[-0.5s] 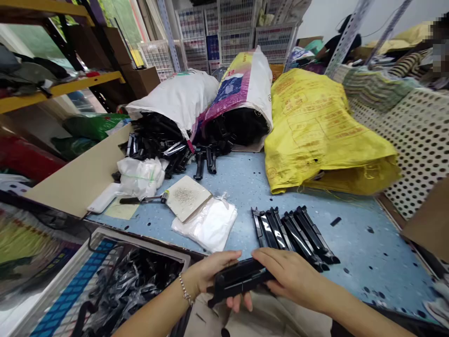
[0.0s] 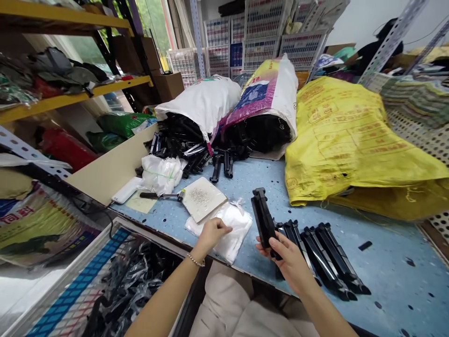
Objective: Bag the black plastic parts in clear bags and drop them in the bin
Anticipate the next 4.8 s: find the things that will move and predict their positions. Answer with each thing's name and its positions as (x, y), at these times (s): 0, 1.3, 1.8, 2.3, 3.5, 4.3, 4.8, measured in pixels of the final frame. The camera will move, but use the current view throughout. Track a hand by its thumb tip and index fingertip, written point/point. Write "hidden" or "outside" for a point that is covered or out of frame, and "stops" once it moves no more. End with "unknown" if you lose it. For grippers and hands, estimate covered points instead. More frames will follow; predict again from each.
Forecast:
black plastic part set: (265, 223) (243, 252) (207, 303) hidden hidden hidden hidden
black plastic part set: (281, 234) (281, 234) (281, 234) (273, 251) (260, 212) (247, 244) (191, 300)
clear plastic bag: (228, 229) (226, 229) (203, 273) hidden hidden hidden hidden
clear plastic bag: hidden hidden hidden hidden (227, 230) (232, 234) (189, 280)
left hand: (229, 229)/(226, 234) (217, 244)/(231, 220) (200, 303)/(219, 300) unknown
right hand: (269, 239)/(264, 236) (251, 253)/(242, 267) (254, 290)/(241, 266) (286, 262)/(281, 247) (266, 226)/(262, 224) (252, 252)/(243, 256) (260, 266)/(245, 257)

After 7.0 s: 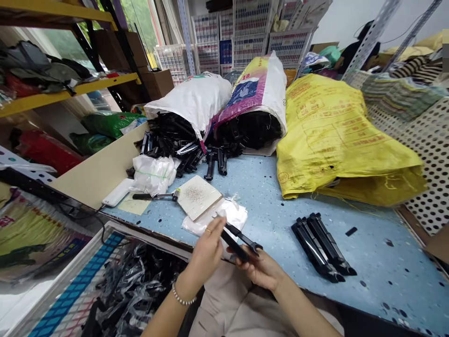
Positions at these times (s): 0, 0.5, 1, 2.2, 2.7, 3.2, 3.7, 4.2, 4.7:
black plastic part set: (240, 242) (173, 291) hidden hidden hidden hidden hidden hidden hidden
black plastic part set: (316, 249) (316, 249) (280, 233) (250, 200) (246, 197) (249, 196) (246, 198) (248, 199) (248, 203)
clear plastic bag: (224, 229) (173, 280) hidden hidden hidden hidden hidden hidden hidden
left hand: (218, 243)/(228, 220) (180, 319)/(187, 317) (194, 280)/(192, 286) (224, 222)/(218, 219) (228, 223)/(221, 220) (229, 223)/(223, 222) (224, 221)/(224, 219) (219, 225)/(226, 225) (214, 221)/(225, 214)
right hand: (242, 246)/(237, 250) (268, 246)/(260, 237) (289, 248)/(275, 247) (249, 215)/(250, 217) (246, 212)/(246, 213) (248, 211)/(248, 211) (246, 214)/(246, 214) (248, 214)/(247, 214) (249, 217)/(249, 218)

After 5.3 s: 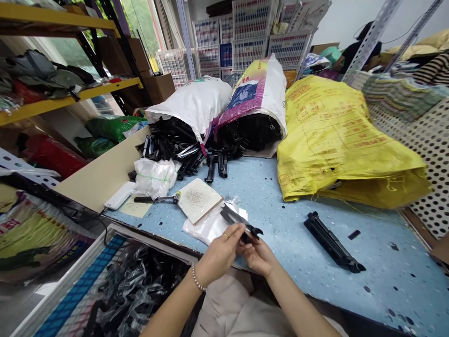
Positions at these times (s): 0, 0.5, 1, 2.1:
black plastic part set: (333, 242) (333, 242) (298, 240) (248, 202)
right hand: (243, 235)/(239, 240) (290, 234)/(288, 222) (306, 248)/(296, 242) (250, 217)/(248, 219)

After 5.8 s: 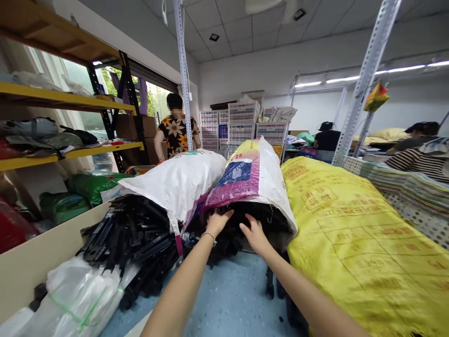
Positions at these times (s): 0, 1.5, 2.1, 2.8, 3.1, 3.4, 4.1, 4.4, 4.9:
right hand: (243, 225)/(245, 217) outside unknown

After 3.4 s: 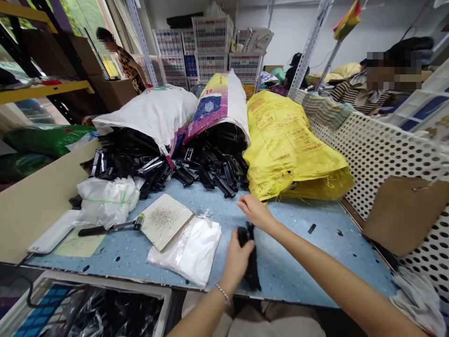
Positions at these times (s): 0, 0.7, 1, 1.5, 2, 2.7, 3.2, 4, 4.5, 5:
black plastic part set: (249, 257) (273, 262) stops
black plastic part set: hidden (227, 221) (226, 233) (225, 251) (246, 258) (258, 262) stops
black plastic part set: hidden hidden hidden hidden (232, 173) (228, 233) (226, 241) (249, 261) stops
black plastic part set: hidden hidden hidden hidden hidden hidden hidden (218, 207) (244, 255) hidden
left hand: (251, 242)/(245, 231) (228, 216)/(230, 206) (234, 226)/(232, 215) (233, 232)/(232, 228) (244, 245)/(237, 232) (232, 213)/(232, 209) (232, 223)/(226, 212) (211, 214)/(216, 210) (243, 230)/(242, 231) unknown
right hand: (237, 208)/(240, 210) (242, 234)/(240, 251) (247, 251)/(244, 218) (239, 268)/(239, 246) (233, 180)/(235, 175) (251, 217)/(246, 213) (240, 216)/(237, 225) (228, 211)/(224, 220) (241, 217)/(242, 219) (247, 262)/(244, 262)

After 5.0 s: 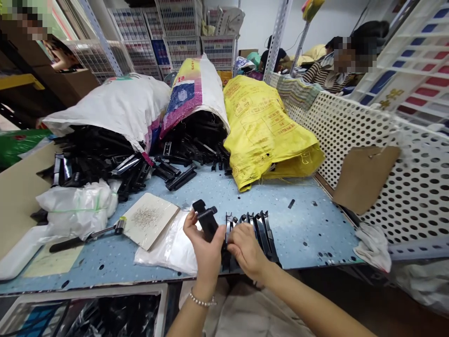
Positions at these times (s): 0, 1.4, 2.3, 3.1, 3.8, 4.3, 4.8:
black plastic part set: (268, 239) (268, 239) (275, 217) (279, 222) stops
black plastic part set: (255, 234) (255, 234) (264, 225) stops
black plastic part set: hidden (219, 242) hidden (236, 228) (208, 212) (207, 245) (202, 249)
clear plastic bag: hidden hidden hidden (185, 232) (183, 242) (182, 244) (187, 239)
right hand: (232, 244)/(231, 245) (227, 212)/(224, 208) (269, 229)/(273, 213) (246, 250)/(241, 239) (215, 225)/(209, 229) (219, 245)/(212, 262) (213, 247)/(201, 265)

